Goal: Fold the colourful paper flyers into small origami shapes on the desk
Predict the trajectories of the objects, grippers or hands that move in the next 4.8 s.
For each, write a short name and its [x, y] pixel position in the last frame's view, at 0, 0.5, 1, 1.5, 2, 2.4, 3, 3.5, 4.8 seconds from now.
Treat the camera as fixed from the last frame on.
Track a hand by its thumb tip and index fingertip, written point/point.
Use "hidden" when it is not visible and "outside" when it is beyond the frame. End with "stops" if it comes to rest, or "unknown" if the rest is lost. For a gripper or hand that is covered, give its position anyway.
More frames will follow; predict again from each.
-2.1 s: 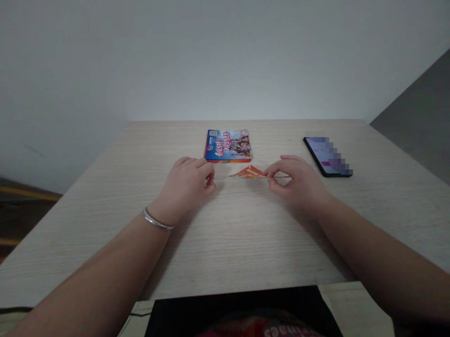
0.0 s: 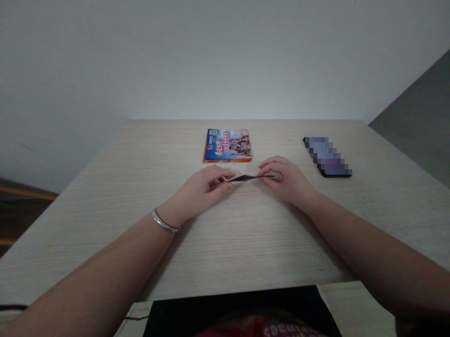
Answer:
colourful square paper flyer: [245, 178] [245, 180] [240, 173] [238, 186] [243, 183] [243, 178] [242, 179] [243, 171] [242, 171]
left hand: [233, 185]/[237, 179] [233, 185]/[239, 185] [228, 182]/[232, 168] [215, 179]/[231, 173] [225, 188]/[225, 186] [222, 183]/[223, 172] [228, 191]/[231, 182] [228, 179]/[228, 180] [237, 181]/[228, 185]
right hand: [261, 177]/[260, 179] [263, 174]/[257, 177] [257, 185]/[253, 187] [266, 191]/[256, 197] [257, 197]/[252, 190] [260, 183]/[258, 169] [259, 192]/[248, 184] [261, 177]/[255, 176] [263, 176]/[259, 179]

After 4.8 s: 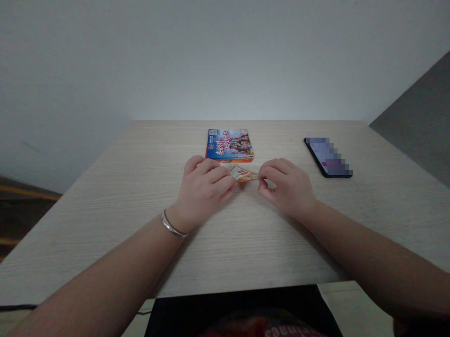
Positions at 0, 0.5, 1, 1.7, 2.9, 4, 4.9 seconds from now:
left hand: [238, 183]/[229, 187] [230, 178]/[222, 184] [225, 175]/[221, 181] [240, 186]/[234, 188] [215, 170]/[218, 169] [233, 190]/[237, 187] [225, 193]/[230, 186]
right hand: [263, 178]/[260, 182] [276, 173]/[271, 174] [283, 169]/[278, 169] [249, 187]/[252, 189] [268, 182]/[265, 184] [262, 187]/[256, 186] [260, 210]/[245, 196]

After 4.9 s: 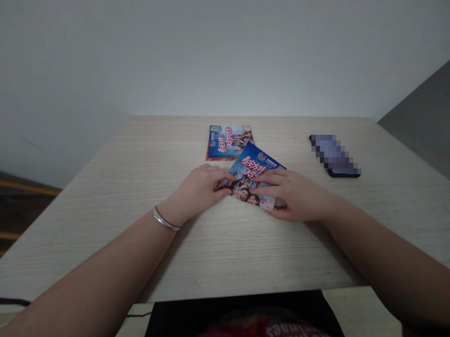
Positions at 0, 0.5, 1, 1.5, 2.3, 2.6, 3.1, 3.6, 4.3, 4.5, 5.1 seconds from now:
colourful square paper flyer: [253, 175] [256, 178] [254, 176] [259, 170] [260, 171] [265, 175] [263, 172] [264, 173] [261, 169] stops
left hand: [229, 189]/[235, 182] [232, 194]/[237, 184] [232, 195]/[233, 184] [236, 198]/[241, 191] [238, 206]/[247, 192] [240, 210]/[251, 192] [237, 210]/[249, 191] [243, 217]/[251, 192] [239, 220]/[248, 193] stops
right hand: [268, 208]/[251, 193] [272, 220]/[255, 197] [276, 206]/[255, 190] [272, 185]/[274, 193] [263, 184]/[265, 184] [266, 186]/[271, 189] [265, 182]/[268, 184] [268, 182]/[272, 185] [257, 183]/[262, 184] stops

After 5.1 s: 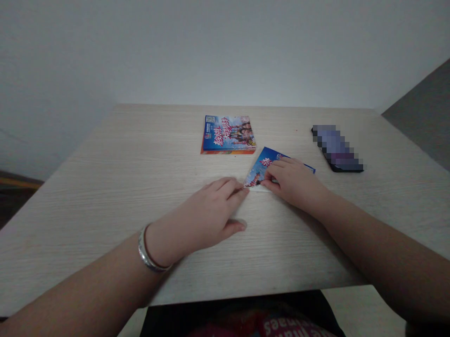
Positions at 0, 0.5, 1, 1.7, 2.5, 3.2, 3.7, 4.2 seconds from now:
left hand: [243, 225]/[250, 193] [235, 205]/[244, 191] [239, 210]/[247, 194] [246, 214]/[246, 197] [247, 215]/[251, 200] [252, 229]/[255, 196] stops
right hand: [262, 181]/[267, 182] [263, 183]/[267, 184] [263, 181]/[268, 184] [261, 179]/[266, 181] [272, 168]/[275, 159] [274, 167]/[269, 157] [272, 164]/[274, 167] [273, 165]/[276, 167]

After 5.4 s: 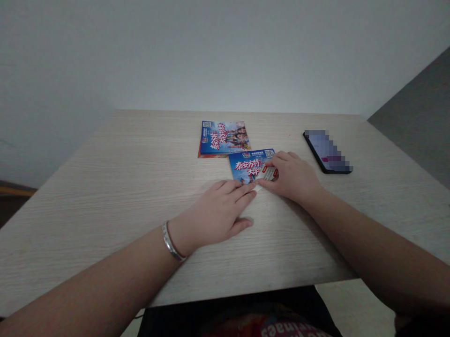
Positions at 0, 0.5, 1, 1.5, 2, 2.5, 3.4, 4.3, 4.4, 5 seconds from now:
colourful square paper flyer: [253, 169] [257, 169] [257, 170] [257, 170] [256, 170] [256, 170] [258, 175] [260, 173] [262, 176] [264, 179]
left hand: [252, 223]/[255, 196] [250, 225]/[255, 198] [248, 226]/[253, 205] [248, 228]/[252, 203] [248, 228]/[252, 204] [244, 226]/[252, 205] [242, 211]/[251, 205] [240, 207]/[245, 196] [241, 208]/[245, 195] [244, 213]/[247, 196]
right hand: [257, 180]/[265, 169] [257, 188]/[269, 168] [260, 184]/[270, 165] [272, 173]/[278, 163] [276, 170]/[281, 162] [283, 168]/[283, 162] [263, 199]/[252, 200] [274, 199]/[259, 200] [279, 200]/[265, 203] [299, 200]/[300, 213]

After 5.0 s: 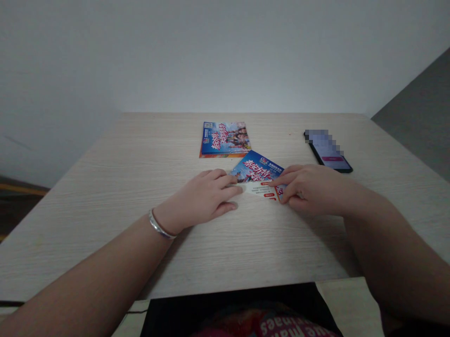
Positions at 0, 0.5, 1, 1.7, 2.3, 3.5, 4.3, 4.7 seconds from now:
colourful square paper flyer: [257, 176] [246, 168] [251, 169] [252, 170] [248, 171] [238, 184] [232, 183] [234, 179]
left hand: [237, 208]/[241, 192] [243, 207]/[243, 192] [234, 204]/[238, 194] [222, 189]/[228, 190] [235, 203]/[247, 182] [236, 196]/[239, 180] [231, 223]/[232, 174] [229, 195]/[229, 187]
right hand: [290, 197]/[291, 209] [255, 180]/[248, 171] [264, 180]/[255, 174] [274, 178]/[259, 176] [270, 170]/[265, 154] [255, 190]/[249, 175] [255, 189]/[250, 188] [257, 186]/[256, 189]

